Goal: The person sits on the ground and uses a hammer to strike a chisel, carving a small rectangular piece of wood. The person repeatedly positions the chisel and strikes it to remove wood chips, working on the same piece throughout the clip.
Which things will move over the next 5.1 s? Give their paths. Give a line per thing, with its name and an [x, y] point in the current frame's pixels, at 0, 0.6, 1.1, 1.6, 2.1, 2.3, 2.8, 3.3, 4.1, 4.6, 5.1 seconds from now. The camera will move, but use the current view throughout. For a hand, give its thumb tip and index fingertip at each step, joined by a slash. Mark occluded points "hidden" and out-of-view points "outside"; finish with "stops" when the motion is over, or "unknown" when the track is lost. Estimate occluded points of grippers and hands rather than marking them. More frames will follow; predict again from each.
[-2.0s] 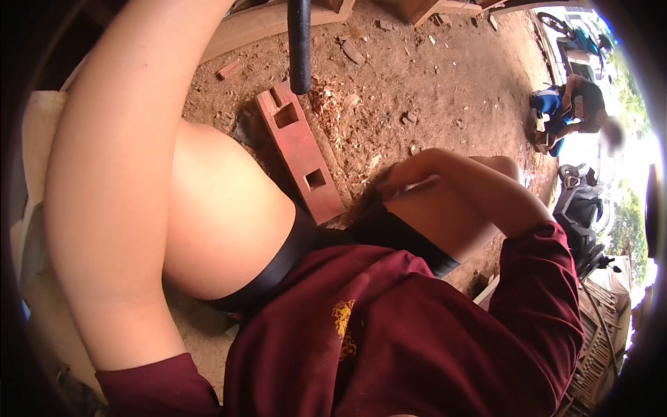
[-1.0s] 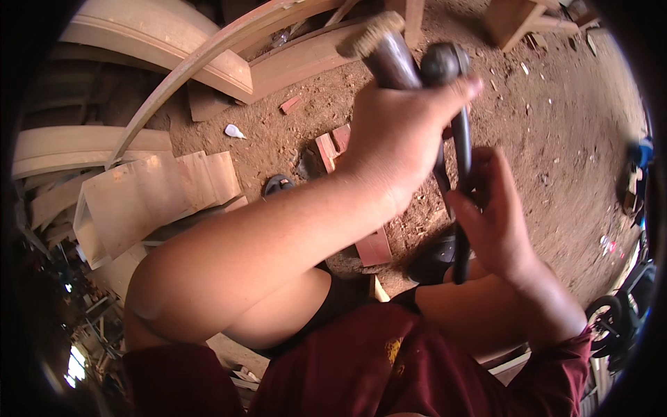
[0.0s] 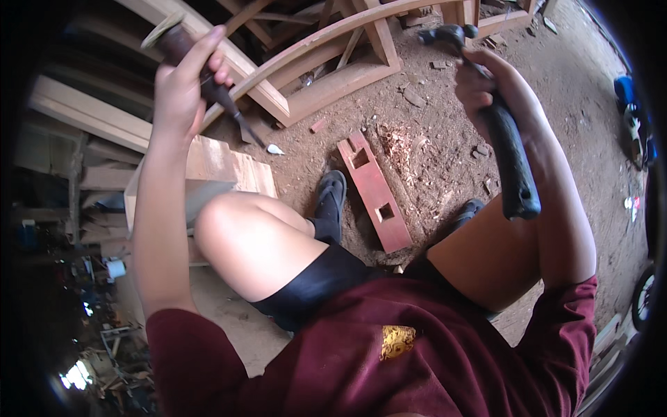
ball-peen hammer with black handle: [492, 104] [505, 115] [504, 151] [504, 161] [505, 167] [501, 165] [489, 163] [430, 140] [366, 130] [349, 61] [342, 106]
chisel with mushroomed wooden handle: [205, 78] [220, 85] [321, 112] [329, 136] [333, 141] [334, 140] [344, 151] [337, 145] stops
left hand: [216, 37]/[219, 41] [207, 44]/[213, 61] [318, 96]/[322, 102] [339, 133]/[339, 132] [342, 132]/[335, 129] [347, 134]/[341, 132] [355, 145]/[352, 141] [349, 135]/[346, 138] [352, 136]/[348, 139] stops
right hand: [467, 51]/[472, 65] [492, 63]/[489, 79] [510, 140]/[497, 151] [509, 156]/[503, 167] [509, 163]/[502, 171] [504, 160]/[498, 169] [491, 161]/[485, 169] [435, 147]/[441, 152] [355, 67]/[365, 84] [340, 88]/[356, 99] [345, 118]/[359, 123]

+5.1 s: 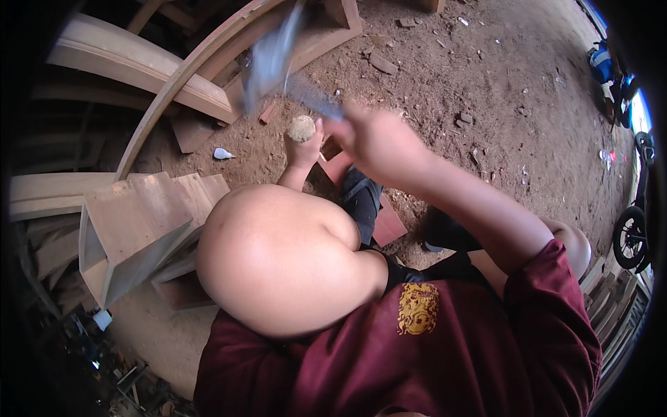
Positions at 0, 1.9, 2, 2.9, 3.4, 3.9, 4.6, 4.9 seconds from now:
ball-peen hammer with black handle: [318, 102] [442, 50] [468, 53] [369, 141] [405, 115] [429, 47] [331, 128] [383, 127]
left hand: [321, 122]/[317, 127] [325, 118]/[323, 126] [325, 117]/[324, 126] [313, 110]/[312, 118] [318, 121]/[318, 128] [306, 114]/[305, 121] [324, 115]/[322, 118] [298, 113]/[296, 123]
right hand: [328, 122]/[345, 122] [447, 58]/[433, 96] [483, 44]/[448, 84] [377, 151]/[389, 170] [409, 124]/[413, 152] [435, 72]/[425, 107] [336, 130]/[353, 134] [389, 139]/[399, 162]

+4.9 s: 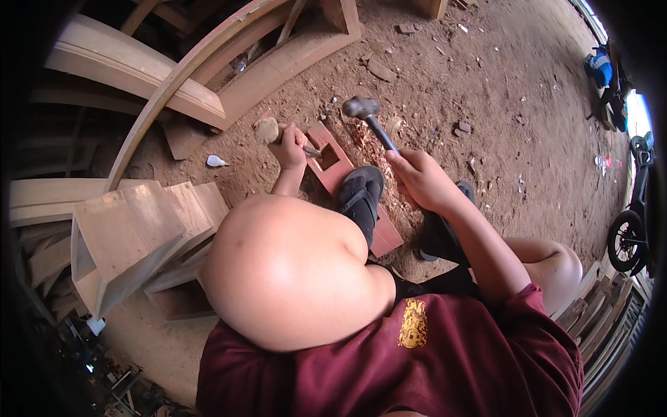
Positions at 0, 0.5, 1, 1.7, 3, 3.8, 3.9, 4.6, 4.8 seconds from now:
ball-peen hammer with black handle: [384, 140] [396, 118] [474, 68] [342, 141] [364, 79] [412, 147] [419, 141] [343, 116] [413, 7]
chisel with mushroomed wooden handle: [287, 141] [295, 148] [304, 139] [311, 138] [319, 134] [289, 136] [298, 142] [314, 129] [314, 128]
left hand: [295, 122]/[292, 132] [302, 135]/[303, 140] [316, 128]/[318, 136] [331, 127]/[328, 130] [332, 128]/[329, 127] [295, 118]/[294, 131] [309, 126]/[308, 132] [331, 122]/[329, 124] [331, 121]/[330, 125]
right hand: [390, 153]/[400, 176] [404, 132]/[410, 164] [484, 80]/[452, 119] [347, 147]/[359, 146] [368, 141]/[388, 152] [410, 155]/[414, 179] [419, 150]/[422, 174] [350, 130]/[371, 140] [386, 81]/[387, 105]

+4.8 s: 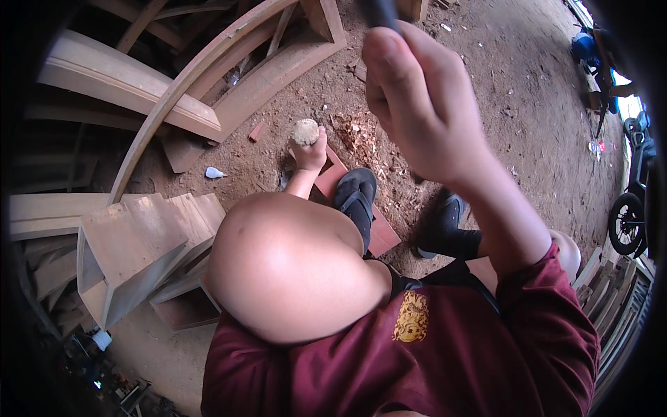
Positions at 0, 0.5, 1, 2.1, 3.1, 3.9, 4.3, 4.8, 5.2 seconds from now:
ball-peen hammer with black handle: [381, 16] [357, 76] [347, 138] [413, 144] [464, 69] [343, 130] [364, 159] [421, 136] [398, 159]
chisel with mushroomed wooden handle: [306, 136] [311, 134] [312, 138] [283, 139] [309, 145] [318, 135] [312, 130] [287, 157] [283, 154]
left hand: [322, 128]/[321, 132] [328, 128]/[326, 127] [326, 125]/[322, 131] [288, 122]/[288, 134] [326, 136]/[324, 141] [334, 131]/[336, 135] [328, 132]/[329, 133] [298, 143]/[299, 149] [293, 140]/[293, 152]
right hand: [360, 86]/[366, 108] [354, 126]/[369, 134] [346, 135]/[362, 142] [411, 141]/[417, 165] [453, 87]/[435, 120] [357, 142]/[370, 151] [372, 171]/[384, 185] [417, 136]/[422, 157] [397, 160]/[404, 179]

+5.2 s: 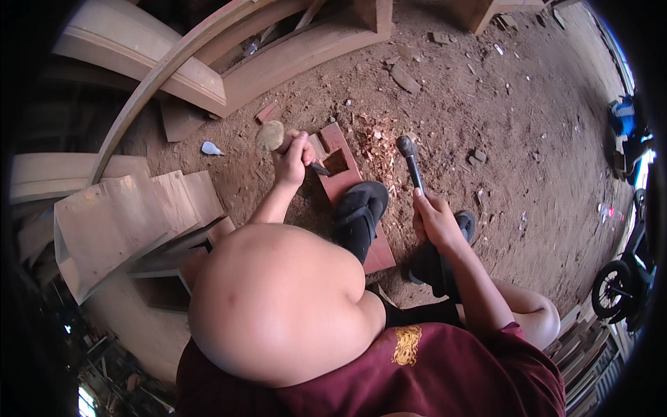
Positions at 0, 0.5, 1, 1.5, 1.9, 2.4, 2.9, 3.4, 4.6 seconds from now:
ball-peen hammer with black handle: [419, 188] [425, 172] [432, 180] [432, 183] [432, 185] [435, 185] [430, 186] stops
chisel with mushroomed wooden handle: [292, 149] [306, 130] [299, 138] [296, 144] [297, 145] [317, 166] [309, 128] [333, 164] [325, 154]
left hand: [306, 136]/[304, 149] [325, 128]/[321, 137] [313, 126]/[313, 138] [306, 130]/[309, 139] [311, 137]/[312, 141] [333, 159]/[331, 159] [322, 134]/[315, 141] [336, 172]/[330, 158] [336, 160]/[333, 157]
right hand: [418, 189]/[419, 211] [429, 171]/[423, 196] [437, 176]/[430, 202] [438, 181]/[430, 206] [437, 185]/[431, 210] [441, 186]/[433, 211] [427, 190]/[430, 208] [419, 195]/[424, 210] [418, 194]/[422, 209]

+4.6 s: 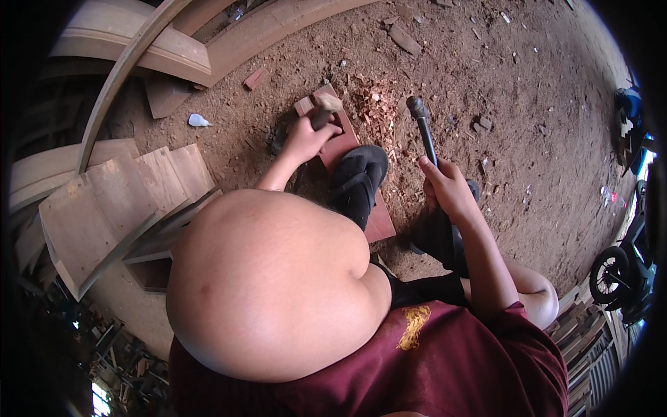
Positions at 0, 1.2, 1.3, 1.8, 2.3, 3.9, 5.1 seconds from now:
ball-peen hammer with black handle: [430, 152] [442, 155] [444, 156] [465, 153] [368, 138] [455, 159] [312, 72]
chisel with mushroomed wooden handle: [320, 117] [301, 122] [302, 117] [334, 131] [313, 100] [298, 108] [299, 105]
left hand: [332, 123]/[329, 120] [333, 111]/[328, 107] [335, 112]/[329, 108] [365, 120]/[350, 122] [349, 94]/[338, 100] [319, 91]/[318, 101] [322, 93]/[318, 105]
right hand: [423, 159]/[426, 176] [431, 163]/[435, 178] [434, 164]/[436, 180] [464, 187]/[459, 197] [384, 176]/[402, 174] [458, 173]/[448, 200] [328, 101]/[351, 105]

